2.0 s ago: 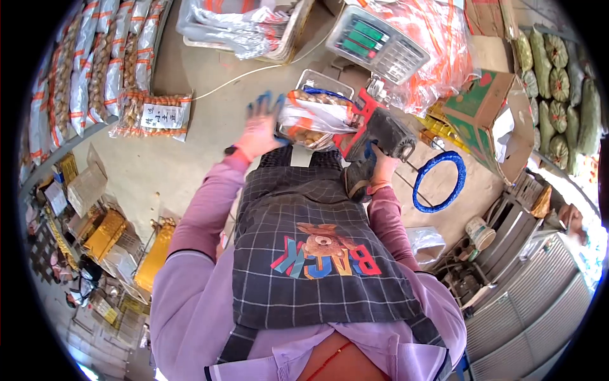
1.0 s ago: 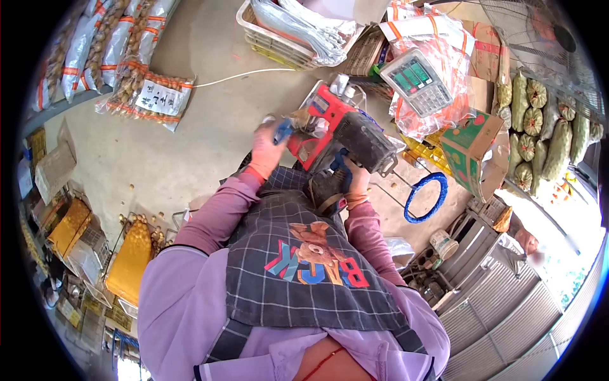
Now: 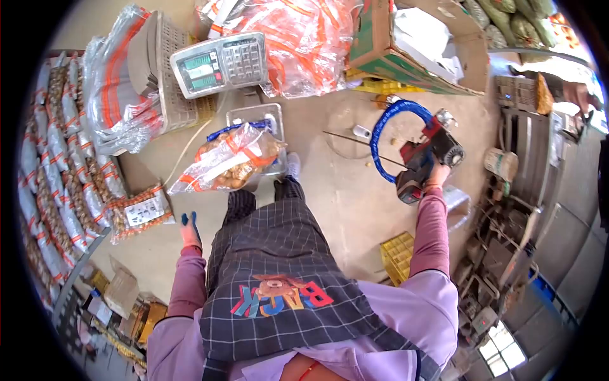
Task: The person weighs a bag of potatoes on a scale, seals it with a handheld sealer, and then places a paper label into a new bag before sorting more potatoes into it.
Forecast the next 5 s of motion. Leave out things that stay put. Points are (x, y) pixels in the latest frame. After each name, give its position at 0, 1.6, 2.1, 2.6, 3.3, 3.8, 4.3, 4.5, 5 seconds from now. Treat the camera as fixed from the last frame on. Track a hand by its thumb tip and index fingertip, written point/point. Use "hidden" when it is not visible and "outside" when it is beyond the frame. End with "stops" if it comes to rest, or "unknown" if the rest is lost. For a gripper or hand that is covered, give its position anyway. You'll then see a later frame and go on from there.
red and black handheld bag sealer: (428, 157) (412, 138) (412, 138) (412, 138) (412, 138) (412, 138) (412, 138) hidden hidden
filled bag of potatoes: (233, 159) (64, 234) (115, 172) stops
clear plastic bag with orange stripes: hidden (107, 89) (107, 89) (111, 85) (119, 104) (111, 98) (62, 137) (62, 181) (107, 295)
left hand: (192, 214)/(186, 211) (97, 273)/(98, 267) (109, 197)/(111, 188) (127, 117)/(129, 108) (107, 144)/(104, 136) (111, 145)/(105, 134) (37, 203)/(39, 186) (57, 250)/(56, 240) (108, 331)/(107, 328)
right hand: (431, 154)/(436, 151) (47, 251)/(44, 240) (218, 243)/(222, 238) (199, 236)/(202, 227) (137, 110)/(134, 109) (103, 108)/(98, 109) (38, 154)/(39, 156) (53, 235)/(55, 230) (103, 312)/(107, 309)

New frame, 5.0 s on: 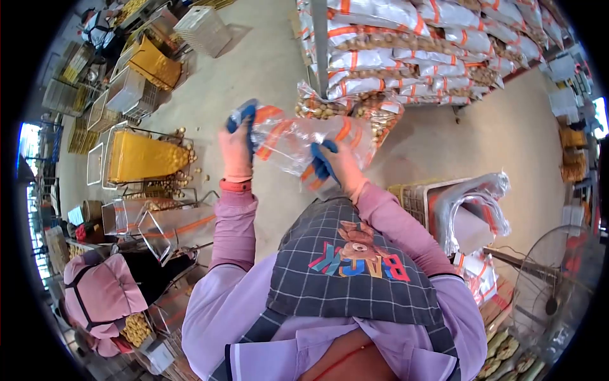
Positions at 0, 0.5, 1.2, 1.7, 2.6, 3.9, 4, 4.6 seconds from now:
clear plastic bag with orange stripes: (309, 143) (350, 161) (437, 175) (454, 182) (481, 212) (467, 204) (468, 197) (471, 209)
white and grey paper sheet: (473, 227) (473, 227) (473, 227) (473, 227) (489, 234) (473, 195) (479, 197) (492, 257)
left hand: (249, 116)/(250, 108) (354, 114)/(359, 104) (407, 179)/(407, 176) (400, 160)/(405, 170) (457, 213)/(461, 211) (457, 236)/(460, 209) (454, 229)/(460, 205) (446, 201)/(452, 189)
right hand: (309, 153)/(309, 163) (359, 136)/(352, 135) (467, 171)/(466, 170) (473, 204)/(467, 202) (487, 242)/(486, 239) (467, 224)/(469, 214) (463, 223)/(478, 213) (493, 256)/(498, 248)

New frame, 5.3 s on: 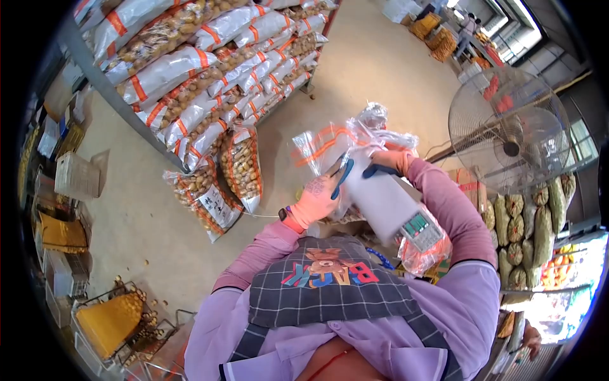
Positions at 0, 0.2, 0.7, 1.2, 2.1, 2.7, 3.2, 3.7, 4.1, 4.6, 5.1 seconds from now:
clear plastic bag with orange stripes: (328, 157) (333, 150) (319, 176) (340, 181) (423, 236) (441, 213) (436, 214) stops
white and grey paper sheet: (378, 198) (349, 178) (309, 182) (321, 167) (424, 162) (448, 180) stops
white and grey paper sheet: (387, 182) (387, 182) (387, 182) (387, 182) (387, 182) (387, 182) (410, 141) (326, 152) (426, 176) (433, 228) (414, 202)
clear plastic bag with orange stripes: hidden hidden hidden hidden (366, 146) (366, 146) (366, 146) (366, 146) (366, 146) (359, 157) (349, 158)
left hand: (341, 193)/(350, 167) (335, 201)/(347, 177) (323, 227)/(342, 200) (368, 275)/(392, 253) (397, 168)/(396, 176) (444, 186)/(441, 188) (385, 129)/(390, 143) (300, 169)/(299, 155) (395, 161)/(394, 158) (370, 194)/(359, 190) (354, 186)/(350, 186)
right hand: (367, 168)/(363, 168) (347, 165)/(349, 162) (309, 164)/(311, 162) (324, 154)/(328, 152) (428, 163)/(422, 163) (437, 305)/(432, 304) (387, 172)/(387, 160) (327, 170)/(328, 167) (418, 188)/(414, 194) (433, 230)/(430, 234) (420, 210)/(421, 208)

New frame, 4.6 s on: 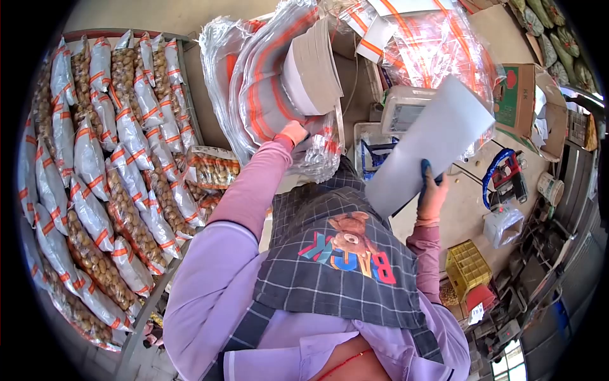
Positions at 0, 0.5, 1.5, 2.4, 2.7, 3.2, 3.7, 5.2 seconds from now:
white and grey paper sheet: (430, 145) (366, 134) (306, 185) (167, 129) (143, 141) (410, 95) (464, 41) outside
clear plastic bag with orange stripes: (266, 90) (265, 93) (249, 123) (219, 209) (261, 275) (403, 161) (458, 138) (420, 56)
left hand: (315, 130)/(303, 130) (295, 125)/(293, 126) (256, 224)/(268, 210) (271, 360)/(281, 352) (259, 380)/(271, 372) (341, 248)/(339, 229) (414, 77)/(420, 80) (290, 161)/(277, 141)
right hand: (427, 164)/(427, 162) (380, 152)/(382, 140) (301, 166)/(288, 165) (154, 141)/(152, 113) (132, 225)/(118, 175) (346, 142)/(314, 83) (527, 167)/(519, 137) (302, 138)/(304, 130)

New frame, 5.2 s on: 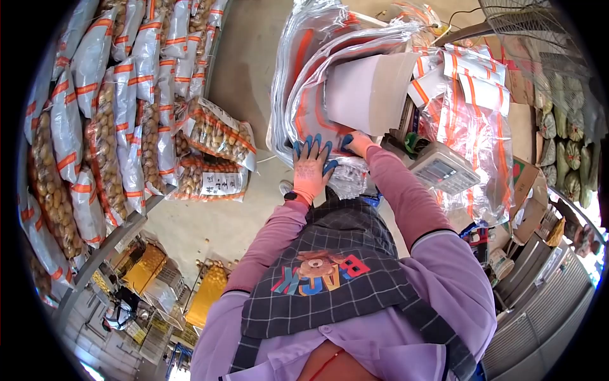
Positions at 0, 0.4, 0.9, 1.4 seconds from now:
left hand: (332, 167)/(330, 143) (329, 165)/(325, 139) (333, 163)/(315, 139) (333, 176)/(332, 160)
right hand: (341, 147)/(343, 139) (359, 154)/(358, 141) (353, 150)/(352, 147) (350, 154)/(351, 142)

